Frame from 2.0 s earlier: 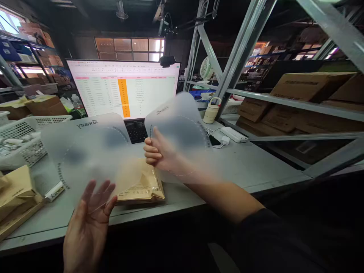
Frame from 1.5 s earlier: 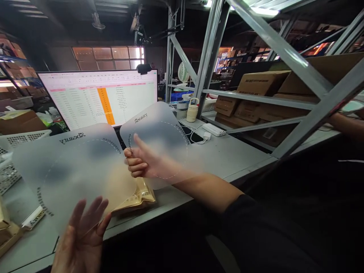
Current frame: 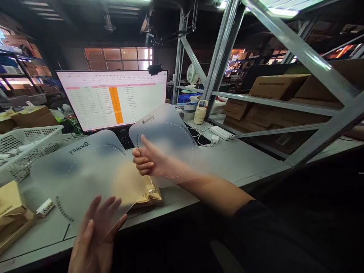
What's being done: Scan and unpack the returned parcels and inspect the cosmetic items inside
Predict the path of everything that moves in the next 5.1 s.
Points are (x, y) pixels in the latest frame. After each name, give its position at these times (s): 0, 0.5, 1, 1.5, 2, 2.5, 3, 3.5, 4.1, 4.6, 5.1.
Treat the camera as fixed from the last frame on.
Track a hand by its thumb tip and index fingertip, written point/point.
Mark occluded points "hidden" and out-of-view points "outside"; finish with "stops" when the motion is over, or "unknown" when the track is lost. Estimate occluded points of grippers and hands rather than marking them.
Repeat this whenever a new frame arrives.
frosted plastic sheet with logo: (88, 182) (92, 184) (91, 187) (95, 187) (124, 181) (127, 175) (127, 189) (140, 182) (144, 182) stops
frosted plastic sheet with logo: (164, 146) (164, 146) (164, 146) (167, 145) (125, 177) (128, 173) (128, 187) (140, 181) (144, 181) stops
black computer mouse: hidden hidden hidden hidden (166, 140) (166, 140) (174, 135) stops
left hand: (91, 213)/(96, 197) (92, 208)/(97, 194) (88, 209)/(97, 193) (87, 211)/(98, 194) (96, 210)/(113, 189) (109, 198)/(108, 187) (100, 192)/(92, 171) (114, 198)/(119, 176) (116, 168)/(107, 160) (113, 159)/(106, 155) (116, 160)/(113, 156)
right hand: (141, 134)/(140, 155) (140, 134)/(141, 154) (140, 136)/(140, 155) (140, 137)/(140, 155) (128, 154)/(132, 154) (129, 156)/(135, 159) (168, 135)/(170, 130) (171, 136)/(173, 133) stops

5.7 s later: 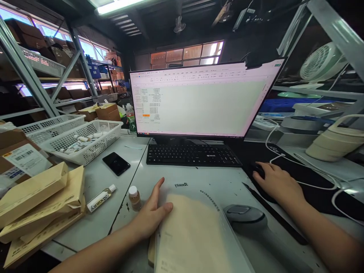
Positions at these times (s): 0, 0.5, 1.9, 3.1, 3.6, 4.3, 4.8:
left hand: (172, 201)/(162, 178) (174, 207)/(166, 183) (164, 191)/(156, 178) (172, 198)/(161, 178) (171, 198)/(161, 178) (170, 197)/(158, 178) (168, 197)/(159, 179)

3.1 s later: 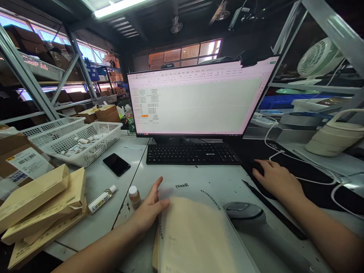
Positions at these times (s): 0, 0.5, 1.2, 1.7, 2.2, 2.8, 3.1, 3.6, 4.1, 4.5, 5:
small bottle with white cap: (135, 197) (135, 197) (135, 197) (135, 197) (135, 197) (135, 197) (135, 197) (135, 197) (135, 197) (136, 197) (151, 186)
left hand: (171, 197)/(161, 177) (170, 197)/(161, 178) (169, 196)/(158, 178) (167, 196)/(159, 178) (167, 194)/(158, 178) (168, 195)/(159, 179) (168, 195)/(160, 178) (160, 197)/(152, 171) (143, 183)/(133, 160) (144, 202)/(145, 192) (157, 190)/(156, 180)

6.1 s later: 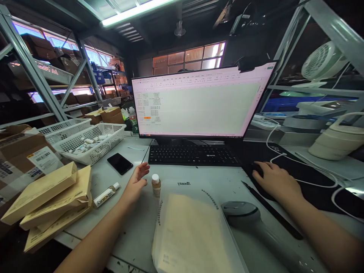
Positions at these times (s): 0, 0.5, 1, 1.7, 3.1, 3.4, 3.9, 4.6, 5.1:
small bottle with white cap: (156, 185) (156, 184) (155, 178) (163, 170) (161, 168) (162, 170) stops
left hand: (146, 183)/(147, 164) (161, 192)/(163, 180) (160, 185)/(159, 177) (168, 177)/(165, 170) (165, 175)/(163, 169) (166, 177)/(164, 171) (168, 179)/(165, 172) (169, 179)/(167, 173) (163, 181)/(167, 171)

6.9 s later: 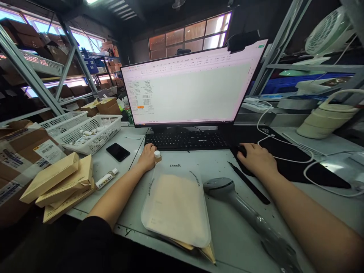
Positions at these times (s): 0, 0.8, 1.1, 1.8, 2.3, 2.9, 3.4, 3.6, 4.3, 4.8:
black computer mouse: (242, 152) (243, 152) (244, 152) (244, 151) (245, 151) (245, 151) (245, 152) (245, 152) (245, 152) (250, 150)
left hand: (157, 157)/(158, 152) (160, 152)/(158, 142) (159, 153)/(158, 142) (159, 153)/(158, 142) (159, 153)/(157, 142) (159, 153)/(157, 141) (158, 152)/(153, 138) (162, 152)/(158, 140) (157, 147)/(154, 138) (158, 149)/(155, 138)
right hand: (238, 150)/(241, 145) (240, 150)/(242, 146) (240, 150)/(242, 146) (241, 150)/(243, 145) (242, 150)/(244, 146) (242, 150)/(244, 146) (241, 149)/(244, 145) (241, 150)/(244, 145) (243, 151)/(245, 145) (246, 151)/(248, 146)

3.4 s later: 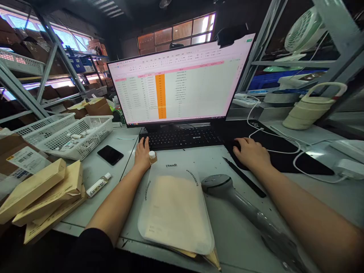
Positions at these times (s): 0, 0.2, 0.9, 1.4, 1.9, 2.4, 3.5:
right hand: (234, 145)/(236, 140) (234, 145)/(236, 140) (236, 146)/(237, 140) (239, 146)/(240, 141) (240, 146)/(240, 141) (226, 145)/(219, 139) (237, 144)/(241, 140)

